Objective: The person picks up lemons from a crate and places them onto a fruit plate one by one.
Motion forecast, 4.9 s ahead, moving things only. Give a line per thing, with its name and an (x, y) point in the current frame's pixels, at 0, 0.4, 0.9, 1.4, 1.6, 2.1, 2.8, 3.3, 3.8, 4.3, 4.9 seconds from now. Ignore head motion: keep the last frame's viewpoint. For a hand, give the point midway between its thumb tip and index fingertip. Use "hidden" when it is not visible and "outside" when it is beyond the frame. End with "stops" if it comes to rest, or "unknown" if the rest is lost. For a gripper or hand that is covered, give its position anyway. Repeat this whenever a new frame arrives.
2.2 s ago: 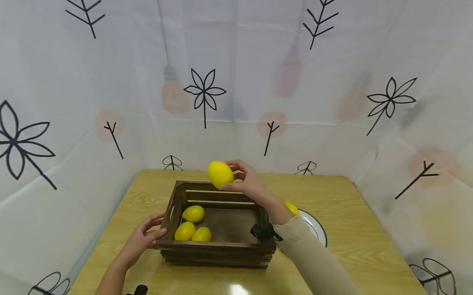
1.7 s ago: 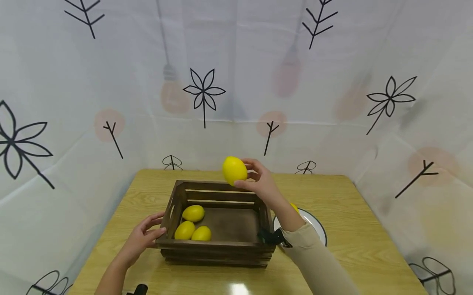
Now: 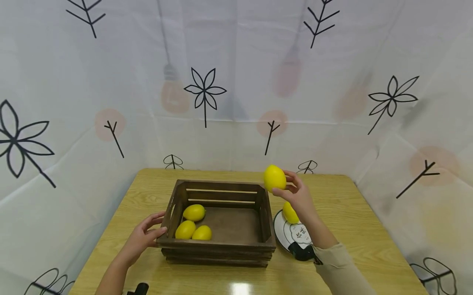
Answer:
yellow lemon: (274, 179) (282, 182) (293, 186) (301, 193) (303, 195) (307, 204) (302, 215) stops
right hand: (283, 181) (292, 183) (304, 188) (312, 194) (315, 197) (318, 206) (314, 217) (315, 215) (319, 209) (314, 199) (303, 190)

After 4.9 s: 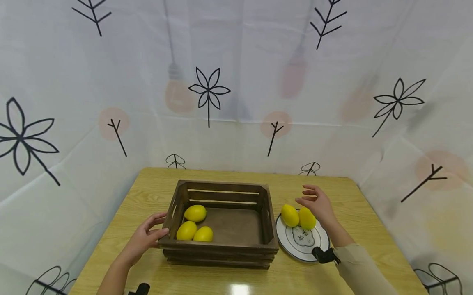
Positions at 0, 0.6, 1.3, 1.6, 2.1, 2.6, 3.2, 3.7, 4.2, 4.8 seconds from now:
right hand: (307, 192) (291, 182) (277, 174) (271, 173) (259, 170) (248, 170) (233, 174) (219, 184) (211, 204) (209, 224)

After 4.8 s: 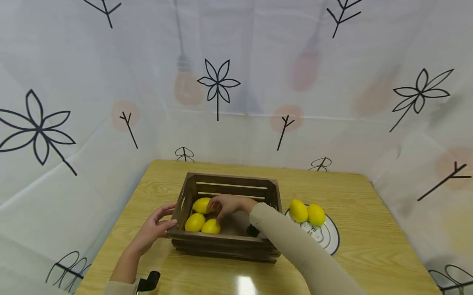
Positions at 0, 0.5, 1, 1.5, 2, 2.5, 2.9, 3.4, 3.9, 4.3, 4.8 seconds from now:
yellow lemon: (211, 227) (210, 227) (216, 223) (218, 219) (212, 205) (213, 196) (216, 187) (222, 177) (239, 167) (250, 164) (259, 167)
right hand: (218, 218) (217, 229) (224, 222) (225, 219) (220, 205) (220, 197) (223, 188) (231, 178) (247, 169) (259, 166) (268, 169)

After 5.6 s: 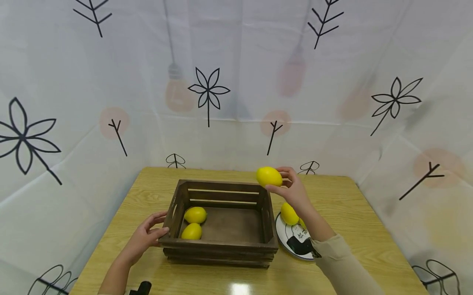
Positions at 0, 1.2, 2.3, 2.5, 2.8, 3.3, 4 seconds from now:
yellow lemon: (269, 177) (294, 196) (292, 223) (290, 225) (288, 228) stops
right hand: (278, 179) (303, 197) (300, 225) (299, 228) (297, 230) (299, 231) (307, 220)

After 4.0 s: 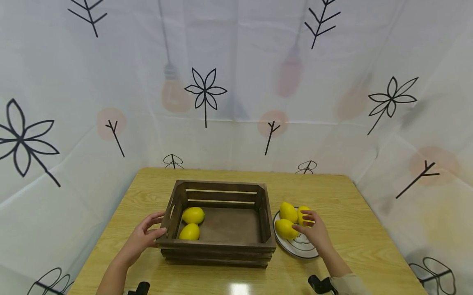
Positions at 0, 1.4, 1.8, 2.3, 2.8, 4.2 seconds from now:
right hand: (304, 220) (291, 195) (284, 191) (276, 183) (268, 177) (231, 177)

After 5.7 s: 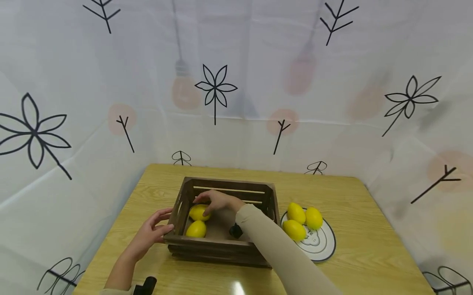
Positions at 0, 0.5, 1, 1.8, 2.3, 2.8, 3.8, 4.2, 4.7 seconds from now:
yellow lemon: (199, 212) (197, 216) (201, 214) (201, 213) (195, 201) (195, 188) (232, 165) (248, 169) (269, 171)
right hand: (205, 210) (208, 214) (205, 216) (208, 212) (202, 200) (204, 187) (243, 165) (259, 169) (280, 171)

